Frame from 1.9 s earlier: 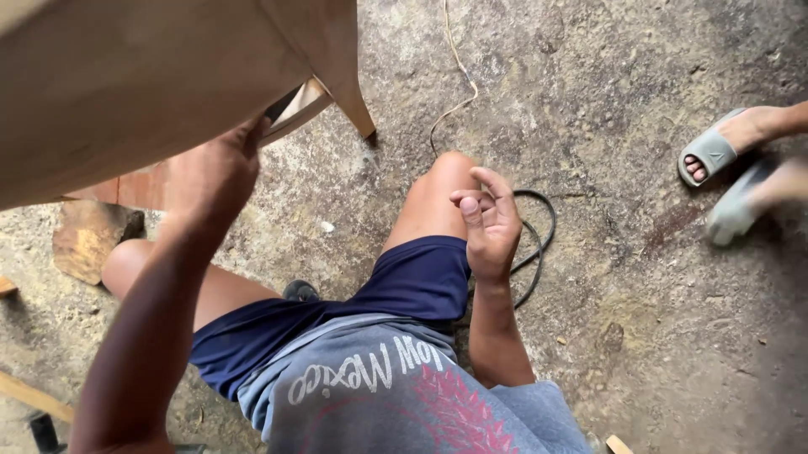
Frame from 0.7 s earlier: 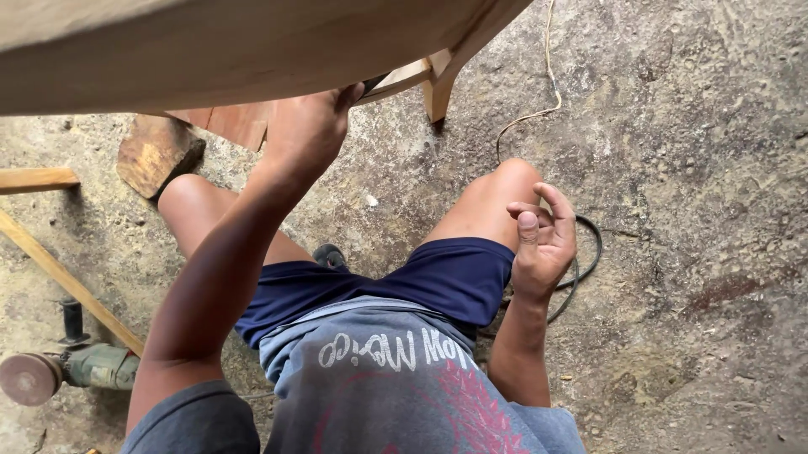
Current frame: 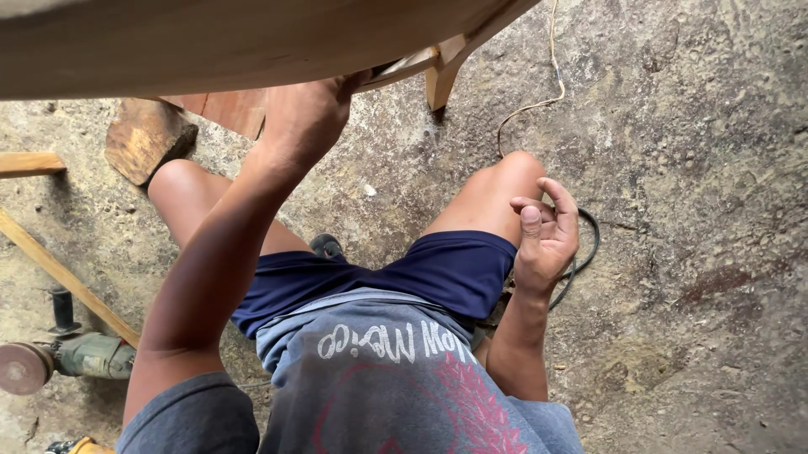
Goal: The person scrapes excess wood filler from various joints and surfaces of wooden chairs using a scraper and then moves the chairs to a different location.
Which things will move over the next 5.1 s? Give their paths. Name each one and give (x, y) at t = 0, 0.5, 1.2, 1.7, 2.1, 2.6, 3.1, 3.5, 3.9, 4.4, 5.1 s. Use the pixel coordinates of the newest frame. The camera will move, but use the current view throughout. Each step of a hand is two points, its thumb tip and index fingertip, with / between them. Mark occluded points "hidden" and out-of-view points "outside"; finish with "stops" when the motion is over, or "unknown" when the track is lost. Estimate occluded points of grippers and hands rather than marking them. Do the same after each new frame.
dark metal scraper blade: (376, 72) (423, 147) (394, 122) (418, 111) (419, 129) (386, 137) (275, 138) (269, 135) (439, 141) (429, 119) (308, 98)
reddish-brown board with wood filler: (225, 108) (225, 108) (225, 108) (225, 108) (229, 109) (207, 113) (248, 145) (256, 143) (227, 128) (233, 114) (236, 101)
left hand: (364, 71)/(366, 63) (408, 152)/(417, 143) (274, 119)/(301, 93) (233, 139)/(272, 98) (205, 106)/(233, 91) (206, 113)/(239, 105) (244, 206)/(262, 204) (250, 203)/(267, 220) (208, 171)/(216, 147) (198, 106)/(210, 94) (211, 124)/(224, 119)
right hand: (529, 208)/(549, 182) (412, 165)/(416, 142) (394, 151)/(392, 117) (414, 126)/(421, 126) (419, 138)/(429, 115) (387, 142)/(387, 121) (304, 161)/(274, 136) (291, 163)/(265, 142) (434, 148)/(440, 138) (427, 133)/(434, 126) (310, 93)/(314, 93)

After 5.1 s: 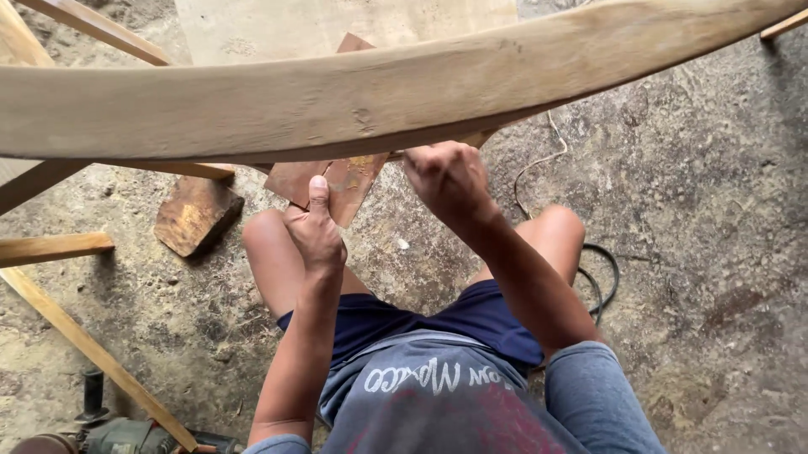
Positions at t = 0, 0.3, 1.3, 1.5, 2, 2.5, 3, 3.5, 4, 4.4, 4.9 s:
dark metal scraper blade: (404, 155) (458, 167) (479, 142) (486, 152) (577, 171) (657, 166) (793, 70) (675, 95) outside outside hidden
reddish-brown board with wood filler: (333, 164) (335, 156) (341, 178) (336, 179) (340, 164) (349, 148) (349, 148) (352, 137) (362, 82) outside outside
wooden chair with curved backrest: (353, 107) (353, 107) (353, 107) (353, 107) (353, 107) (353, 107) (360, 104) (355, 30) outside outside outside
left hand: (317, 182)/(325, 178) (313, 182)/(328, 202) (312, 168)/(318, 155) (311, 168)/(317, 154) (313, 168)/(322, 173) (190, 209)/(209, 190) outside/(63, 99) outside (78, 20)/(175, 74) outside unknown
right hand: (406, 152)/(408, 152) (454, 168)/(459, 156) (466, 146)/(479, 140) (473, 157)/(486, 150) (588, 171)/(584, 161) (638, 146)/(648, 100) (762, 60)/(665, 32) (649, 37)/(573, 97) outside outside unknown

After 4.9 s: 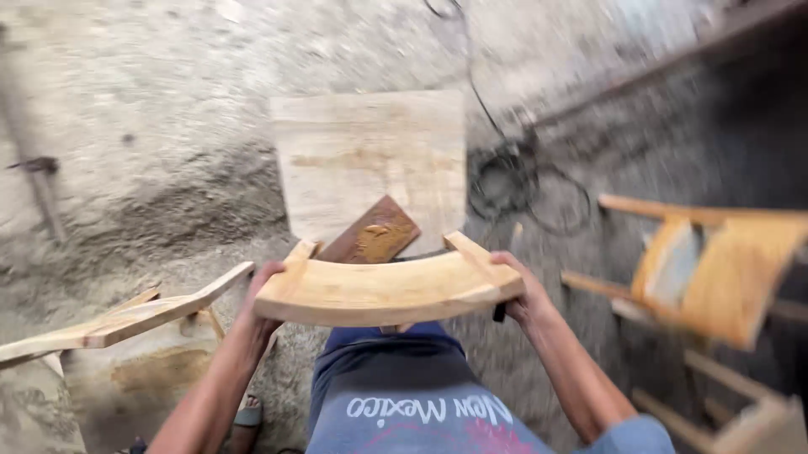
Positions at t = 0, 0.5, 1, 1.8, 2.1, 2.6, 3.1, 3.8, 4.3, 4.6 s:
dark metal scraper blade: (508, 271) (551, 42) outside outside outside outside outside outside outside outside
reddish-brown board with wood filler: (371, 237) (385, 72) (368, 22) outside outside outside outside outside outside outside
wooden chair with curved backrest: (379, 221) (400, 29) outside outside outside outside outside stops
left hand: (281, 272)/(305, 273) (285, 55)/(318, 70) (254, 21)/(291, 34) outside outside outside outside outside outside outside
right hand: (499, 261)/(481, 265) (534, 26)/(516, 53) outside outside outside outside outside outside outside outside

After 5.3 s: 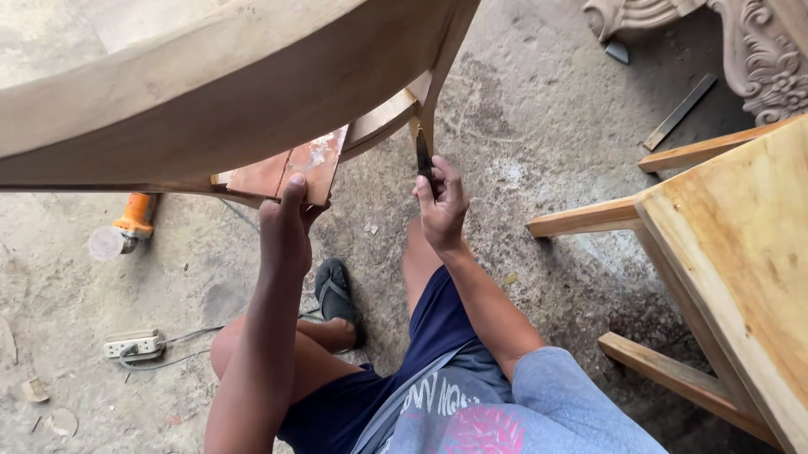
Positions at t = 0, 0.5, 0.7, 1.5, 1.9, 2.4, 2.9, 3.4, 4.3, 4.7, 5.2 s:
dark metal scraper blade: (424, 158) (431, 153) (418, 151) (423, 145) (417, 131) (421, 127) (420, 125) (422, 125) (421, 120) (416, 127) (427, 136)
reddish-brown board with wood filler: (293, 158) (305, 160) (297, 158) (307, 154) (311, 158) (311, 149) stops
left hand: (296, 178)/(306, 171) (299, 189)/(326, 201) (288, 178)/(311, 194) (325, 188)/(283, 200) (327, 187)/(300, 189) (331, 184)/(302, 189) (289, 171)/(289, 197) (279, 176)/(286, 198) (279, 170)/(285, 195) (278, 176)/(286, 198) (278, 175)/(289, 191)
right hand: (421, 178)/(435, 157) (429, 167)/(442, 149) (420, 166)/(428, 153) (422, 161)/(434, 146) (414, 146)/(424, 132) (418, 140)/(423, 125) (417, 142)/(425, 125) (420, 144)/(422, 128) (419, 138)/(427, 118) (410, 135)/(412, 115) (427, 154)/(426, 140)

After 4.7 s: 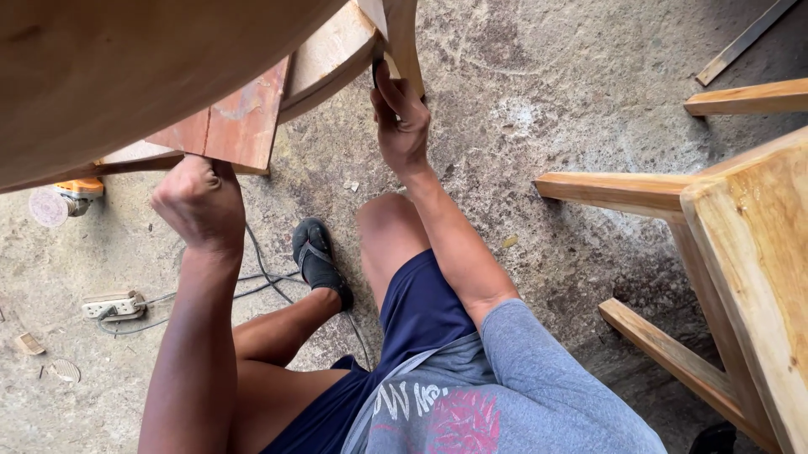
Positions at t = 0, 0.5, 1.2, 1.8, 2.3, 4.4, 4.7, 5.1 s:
dark metal scraper blade: (383, 82) (395, 99) (383, 182) (323, 209) (318, 197) (457, 222) (414, 176) (374, 119)
reddish-brown board with wood filler: (234, 122) (235, 115) (223, 127) (236, 141) (228, 150) hidden hidden hidden
left hand: (197, 161)/(212, 191) (198, 159)/(217, 180) (227, 165)/(235, 168) (233, 194)/(239, 200) (200, 190)/(196, 174) unknown
right hand: (376, 93)/(375, 67) (397, 124)/(395, 106) (386, 203)/(389, 177) (346, 202)/(334, 189) (320, 203)/(306, 185) (453, 240)/(458, 211) (405, 179)/(409, 169) (385, 139)/(380, 116)

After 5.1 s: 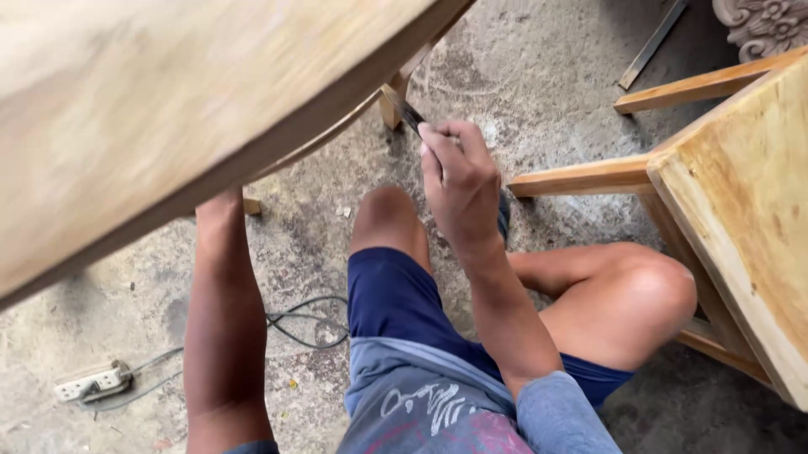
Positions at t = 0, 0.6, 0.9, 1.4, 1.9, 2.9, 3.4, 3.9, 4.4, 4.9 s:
dark metal scraper blade: (415, 122) (422, 91) (416, 88) (411, 84) (403, 151) (359, 131) (370, 135) (424, 100) (397, 137) (332, 198)
reddish-brown board with wood filler: hidden hidden hidden hidden hidden hidden hidden (243, 171) (234, 202) (231, 208)
right hand: (424, 139)/(422, 118) (432, 126)/(431, 98) (433, 123)/(427, 96) (443, 112)/(422, 91) (407, 158)/(404, 141) (365, 133)/(363, 118) (371, 145)/(370, 126) (436, 115)/(436, 90) (399, 148)/(394, 127) (344, 210)/(326, 200)

